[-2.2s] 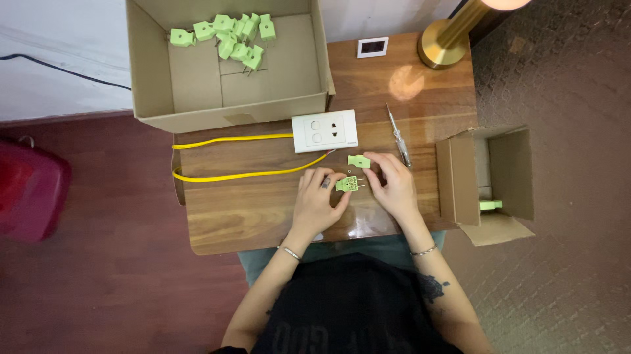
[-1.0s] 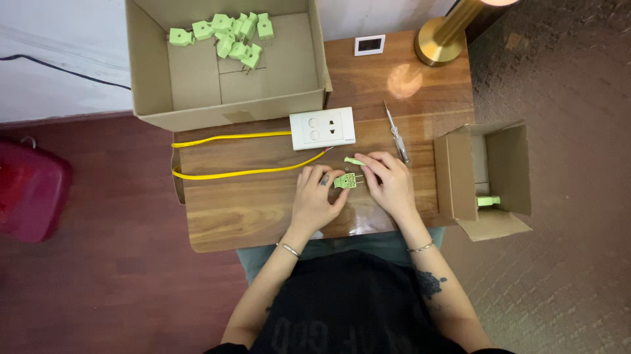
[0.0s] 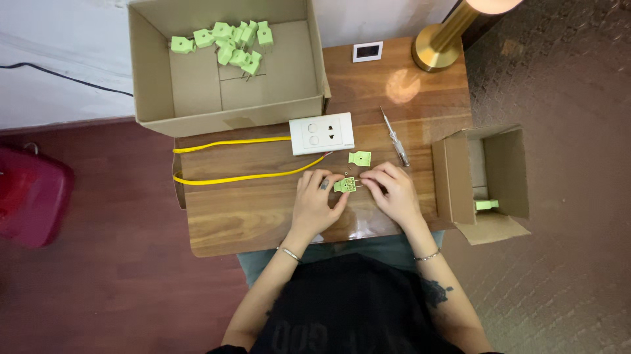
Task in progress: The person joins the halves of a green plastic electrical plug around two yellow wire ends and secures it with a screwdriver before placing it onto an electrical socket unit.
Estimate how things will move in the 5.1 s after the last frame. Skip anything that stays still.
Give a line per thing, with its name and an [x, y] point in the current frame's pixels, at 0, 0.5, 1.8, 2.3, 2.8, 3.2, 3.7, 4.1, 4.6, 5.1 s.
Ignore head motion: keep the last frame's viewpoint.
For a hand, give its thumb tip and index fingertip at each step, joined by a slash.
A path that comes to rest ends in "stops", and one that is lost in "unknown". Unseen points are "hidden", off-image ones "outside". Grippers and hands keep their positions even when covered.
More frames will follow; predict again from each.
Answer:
small metal plug prong: [358, 186] [358, 186] [358, 186] [358, 186] [358, 185] [357, 175] [357, 172] stops
left hand: [346, 195]/[343, 181] [347, 195]/[343, 181] [346, 195]/[343, 181] [347, 195]/[343, 181] [347, 194]/[342, 180] [346, 195]/[343, 180] [344, 196]/[341, 177] [315, 171]/[320, 163] [319, 179]/[320, 178] [334, 192]/[332, 190]
right hand: [363, 180]/[362, 177] [361, 180]/[360, 180] [367, 173]/[367, 171] [360, 186]/[360, 183] [359, 187]/[360, 186] [365, 180]/[363, 178] [365, 175]/[364, 174] [353, 191]/[354, 177] stops

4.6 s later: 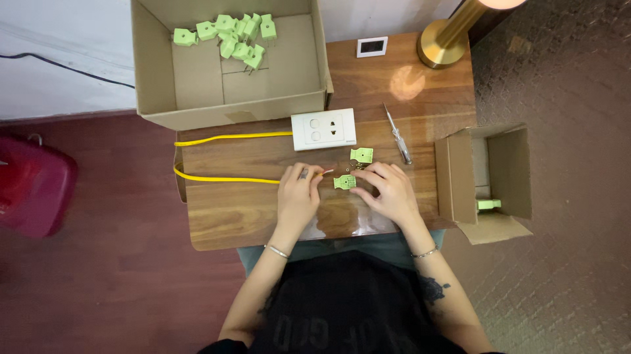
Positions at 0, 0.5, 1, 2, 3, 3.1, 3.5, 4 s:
small metal plug prong: [354, 169] [354, 169] [354, 169] [354, 169] [359, 170] [359, 170] [359, 174] [356, 183]
left hand: [320, 176]/[321, 175] [335, 188]/[333, 187] [330, 186]/[334, 186] stops
right hand: [352, 189]/[353, 176] [352, 189]/[354, 175] [352, 188]/[353, 176] [353, 187]/[354, 174] [366, 174]/[365, 172] [366, 173]/[366, 171] [367, 176]/[365, 175] [364, 182]/[360, 187]

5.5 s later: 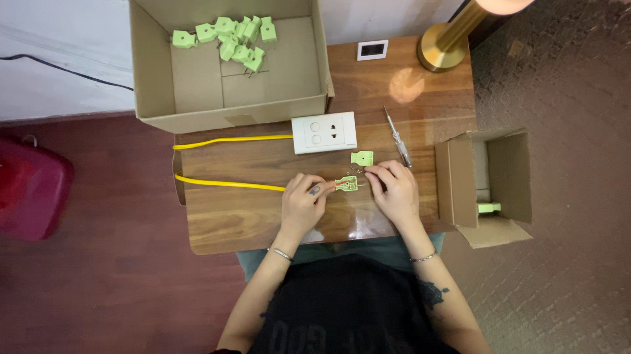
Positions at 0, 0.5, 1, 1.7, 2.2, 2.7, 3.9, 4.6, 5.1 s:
green plug cover half: [362, 157] [362, 157] [362, 157] [362, 157] [362, 157] [364, 159] [370, 161] [371, 159] [365, 171]
right hand: [368, 173]/[366, 171] [365, 177]/[363, 178] [365, 179]/[361, 181] [357, 186]/[356, 180] [361, 180]/[360, 172] [367, 172]/[369, 165] [372, 168]/[374, 154] [370, 168]/[379, 155] [376, 171]/[377, 162]

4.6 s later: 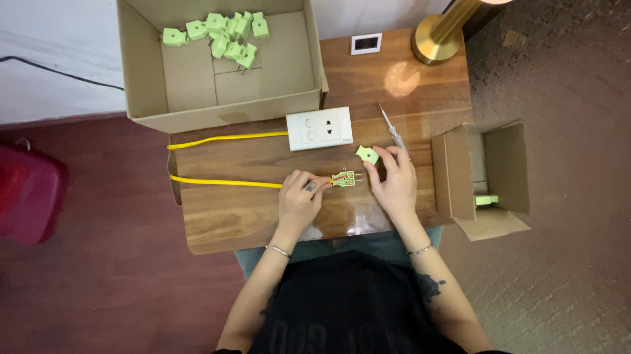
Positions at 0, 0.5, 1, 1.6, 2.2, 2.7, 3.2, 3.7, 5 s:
green plug cover half: [367, 154] [362, 167] [367, 161] [367, 160] [367, 160] [366, 161] [367, 160] [344, 179] [343, 181]
right hand: [366, 163]/[375, 150] [372, 167]/[373, 158] [373, 172]/[378, 156] [351, 183]/[352, 177] [353, 181]/[352, 177] [370, 171]/[373, 158] [368, 171]/[374, 155] [349, 188]/[348, 172] [349, 188]/[346, 174]

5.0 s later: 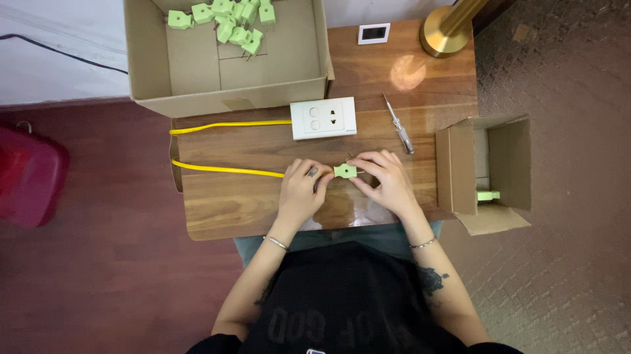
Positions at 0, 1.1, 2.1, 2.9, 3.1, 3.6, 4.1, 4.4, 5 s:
left hand: [333, 175]/[331, 172] [345, 176]/[348, 168] [345, 174]/[346, 168] [344, 176]/[344, 178] [344, 177]/[345, 178] [333, 164]/[342, 164] [332, 165]/[335, 163] stops

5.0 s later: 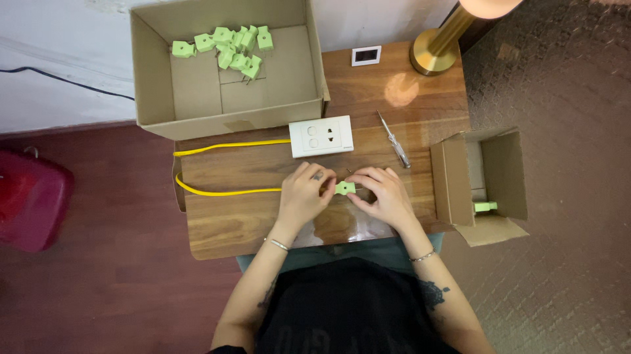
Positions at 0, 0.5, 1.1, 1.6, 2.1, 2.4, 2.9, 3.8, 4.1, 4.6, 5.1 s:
green plug base half: [345, 189] [350, 188] [350, 188] [348, 189] [347, 188] [348, 188] [349, 187] [351, 189] [350, 184] [341, 169] [341, 168]
green plug cover half: [345, 187] [350, 187] [351, 187] [348, 187] [347, 186] [348, 186] [349, 186] [351, 187] [349, 182] [341, 170] [341, 169]
left hand: [333, 181]/[332, 178] [344, 191]/[344, 187] [344, 193]/[344, 186] [343, 197]/[342, 193] [341, 197]/[341, 194] [341, 196]/[341, 194] [340, 195]/[344, 192] [343, 195]/[346, 188] [349, 193]/[349, 183] [340, 180]/[340, 169] [338, 179]/[338, 169]
right hand: [348, 196]/[347, 182] [349, 196]/[348, 182] [349, 195]/[349, 182] [349, 195]/[347, 182] [349, 195]/[347, 183] [348, 195]/[348, 182] [348, 195]/[348, 182] [351, 195]/[352, 180] [364, 179]/[359, 167] [351, 174]/[352, 170] [356, 172]/[356, 171]

